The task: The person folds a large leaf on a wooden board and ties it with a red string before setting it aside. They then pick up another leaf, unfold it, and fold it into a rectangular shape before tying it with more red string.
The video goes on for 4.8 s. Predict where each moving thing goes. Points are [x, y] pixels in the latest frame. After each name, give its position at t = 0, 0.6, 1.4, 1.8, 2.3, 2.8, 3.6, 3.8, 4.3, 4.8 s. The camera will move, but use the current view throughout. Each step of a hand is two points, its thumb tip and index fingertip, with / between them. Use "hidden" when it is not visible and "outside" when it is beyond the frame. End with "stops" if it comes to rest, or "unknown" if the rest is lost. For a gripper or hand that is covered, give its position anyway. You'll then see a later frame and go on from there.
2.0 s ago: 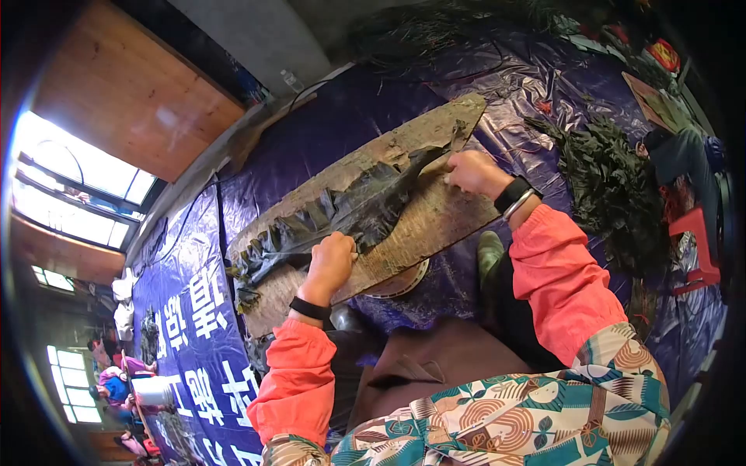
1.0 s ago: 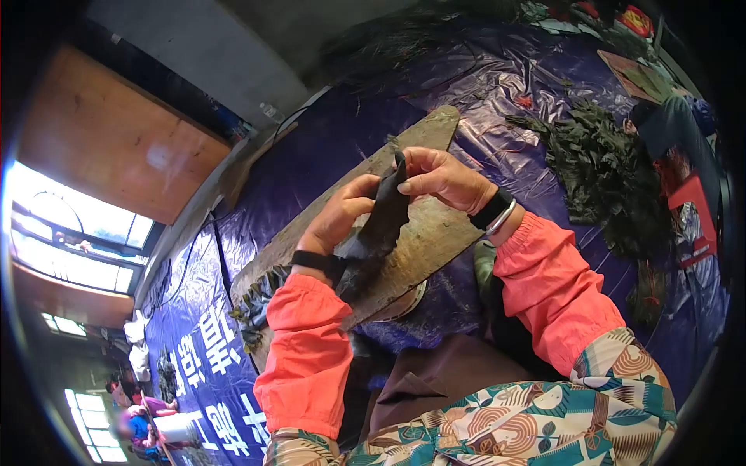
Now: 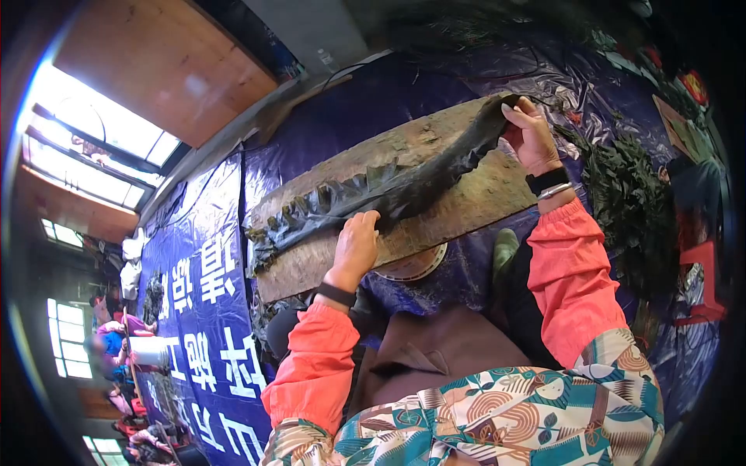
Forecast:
large dark green kelp leaf: [379, 196] [392, 209] [391, 182] [391, 192] [390, 189] [385, 189] [386, 182] [377, 188] [365, 203] [358, 214]
left hand: [377, 232]/[379, 220] [391, 189]/[391, 183] [426, 204]/[423, 196] [424, 218]/[427, 211] [443, 190]/[451, 172] [448, 206]/[443, 174] [435, 212]/[426, 175] [434, 213]/[424, 178] [430, 222]/[422, 190] [314, 253]/[310, 231]
right hand: [505, 107]/[505, 102] [502, 125]/[499, 122] [505, 120]/[503, 115] [508, 105]/[506, 98] [509, 123]/[512, 124] [499, 125]/[502, 107] [471, 128]/[466, 117] [462, 141]/[460, 138] [451, 167]/[447, 160] [415, 209]/[406, 200]

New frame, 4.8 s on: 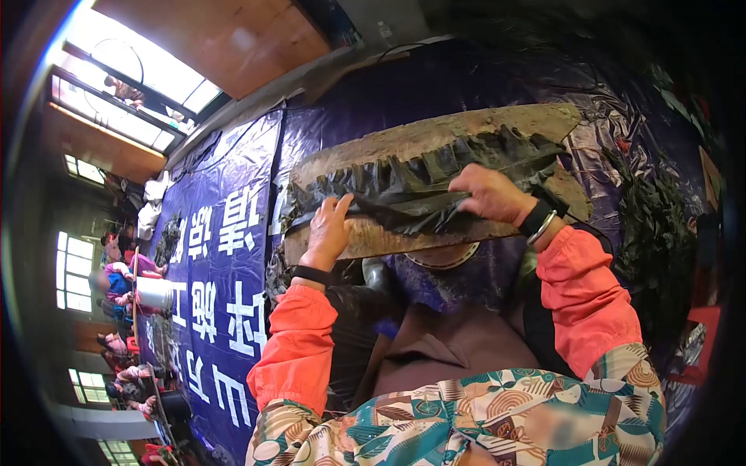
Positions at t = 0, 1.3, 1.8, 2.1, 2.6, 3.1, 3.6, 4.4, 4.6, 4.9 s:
large dark green kelp leaf: [408, 192] [380, 203] [372, 186] [378, 180] [372, 204] [375, 208] [382, 181] [381, 193] stops
left hand: [352, 223]/[353, 200] [291, 190]/[292, 182] [287, 198]/[279, 189] [290, 208]/[286, 202] [273, 238]/[274, 228] [268, 235]/[274, 228] [284, 184]/[283, 177] [291, 217]/[289, 214] [302, 229]/[298, 224] [297, 219]/[294, 221]
right hand: [469, 200]/[462, 189] [393, 180]/[390, 169] [391, 160]/[393, 151] [391, 208]/[390, 202] [398, 228]/[397, 225] [397, 168]/[389, 154] [425, 143]/[425, 140] [435, 195]/[431, 194] [383, 220]/[372, 209] [338, 242]/[330, 227]

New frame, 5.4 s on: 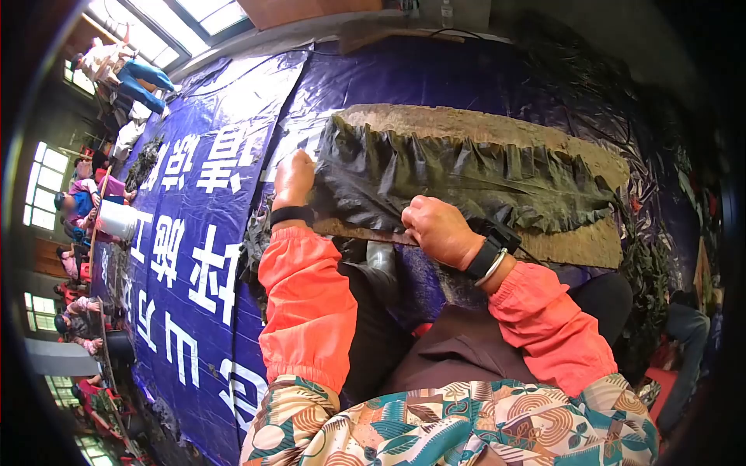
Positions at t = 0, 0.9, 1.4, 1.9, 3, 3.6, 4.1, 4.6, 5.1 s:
large dark green kelp leaf: [449, 183] [460, 178] [502, 183] [497, 169] [497, 170] [532, 164] [523, 168] [521, 173] [524, 180]
left hand: [316, 162]/[310, 165] [307, 180]/[306, 175] [320, 148]/[314, 128] [504, 180]/[511, 165] [534, 214]/[529, 202] [546, 184]/[546, 179] [528, 203]/[534, 190] [510, 224]/[509, 215] [513, 225]/[511, 221]
right hand: [413, 232]/[414, 226] [674, 191]/[675, 182] [612, 207]/[616, 198] [637, 198]/[641, 204] [590, 196]/[596, 193] [602, 196]/[598, 194] [613, 192]/[610, 192] [619, 191]/[623, 192] [593, 220]/[591, 219]

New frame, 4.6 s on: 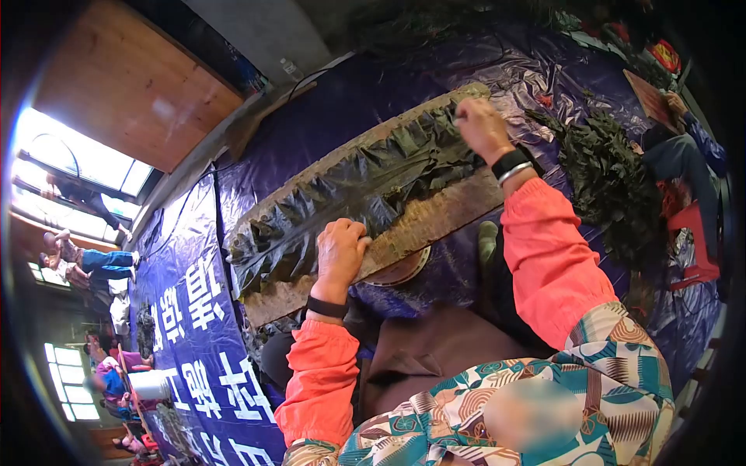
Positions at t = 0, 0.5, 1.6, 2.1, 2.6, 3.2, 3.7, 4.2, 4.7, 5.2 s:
large dark green kelp leaf: [350, 195] [357, 197] [340, 218] [334, 224] [349, 216] [344, 221] [360, 203] [369, 202] [327, 221] [322, 213]
left hand: [370, 239]/[364, 233] [368, 240]/[365, 237] [234, 302]/[245, 310] [233, 297]/[234, 296] [245, 303]/[261, 299] [216, 295]/[221, 288] [235, 218]/[243, 208] [245, 258]/[241, 253] [280, 287]/[267, 274] [266, 292]/[263, 291]
right hand: [467, 124]/[472, 120] [458, 171]/[457, 171] [485, 119]/[487, 113] [491, 116]/[493, 113] [489, 121]/[501, 124] [498, 129]/[506, 127] [482, 130]/[488, 125] [452, 126]/[452, 113] [249, 241]/[245, 225] [251, 227]/[255, 218]

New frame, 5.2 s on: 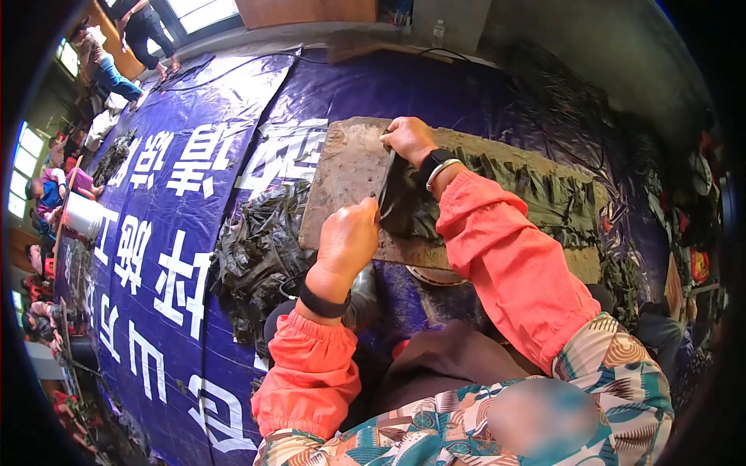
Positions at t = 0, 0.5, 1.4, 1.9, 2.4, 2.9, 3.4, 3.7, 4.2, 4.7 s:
large dark green kelp leaf: [484, 190] [497, 186] [504, 201] [500, 195] [498, 191] [493, 200] [500, 201] [503, 195] [493, 200] [514, 205]
left hand: [374, 222]/[371, 218] [362, 200]/[355, 192] [392, 181]/[403, 166] [389, 190]/[395, 167] [390, 191]/[397, 166] [385, 185]/[395, 165] [391, 187]/[394, 163] [389, 190]/[399, 168] [365, 173]/[361, 161] [379, 182]/[370, 180]
right hand: [383, 138]/[390, 132] [436, 148]/[433, 139] [481, 175]/[480, 164] [470, 147]/[464, 141] [442, 145]/[437, 143] [498, 208]/[496, 197] [500, 196]/[497, 188] [447, 160]/[451, 152] [485, 160]/[488, 154] [480, 255]/[481, 241]

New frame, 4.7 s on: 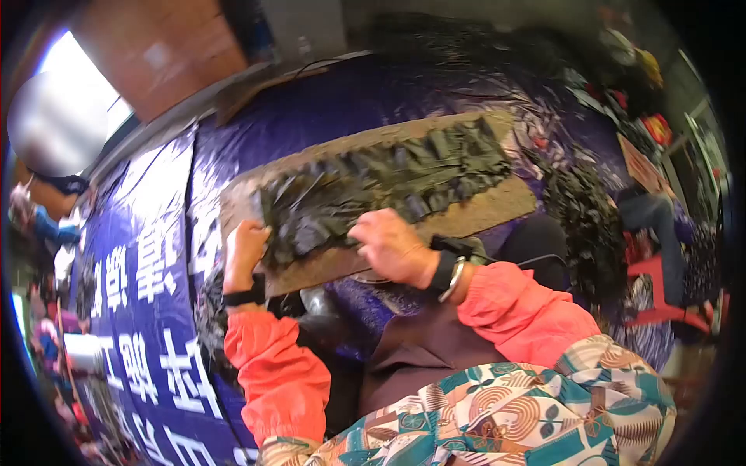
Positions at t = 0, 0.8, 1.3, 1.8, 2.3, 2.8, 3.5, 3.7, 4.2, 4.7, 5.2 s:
large dark green kelp leaf: [385, 186] [334, 204] [351, 194] [373, 190] [382, 188] [436, 168] [424, 179] [418, 180] [398, 182] [389, 185] [386, 178]
left hand: [271, 225]/[265, 226] [266, 218]/[265, 227] [265, 211]/[263, 231] [259, 204]/[258, 207] [253, 208]/[253, 210] [370, 152]/[365, 150] [321, 210]/[315, 213] [338, 208]/[324, 210] [304, 209]/[296, 206] [308, 185]/[297, 180] [389, 181]/[386, 178]
right hand: [366, 250]/[358, 238] [289, 289]/[287, 287] [275, 263]/[270, 259] [277, 267]/[276, 265] [265, 268]/[259, 265] [411, 204]/[401, 200] [461, 172]/[456, 167] [511, 103]/[508, 97] [545, 169]/[540, 166] [514, 155]/[513, 151] [463, 156]/[473, 158]

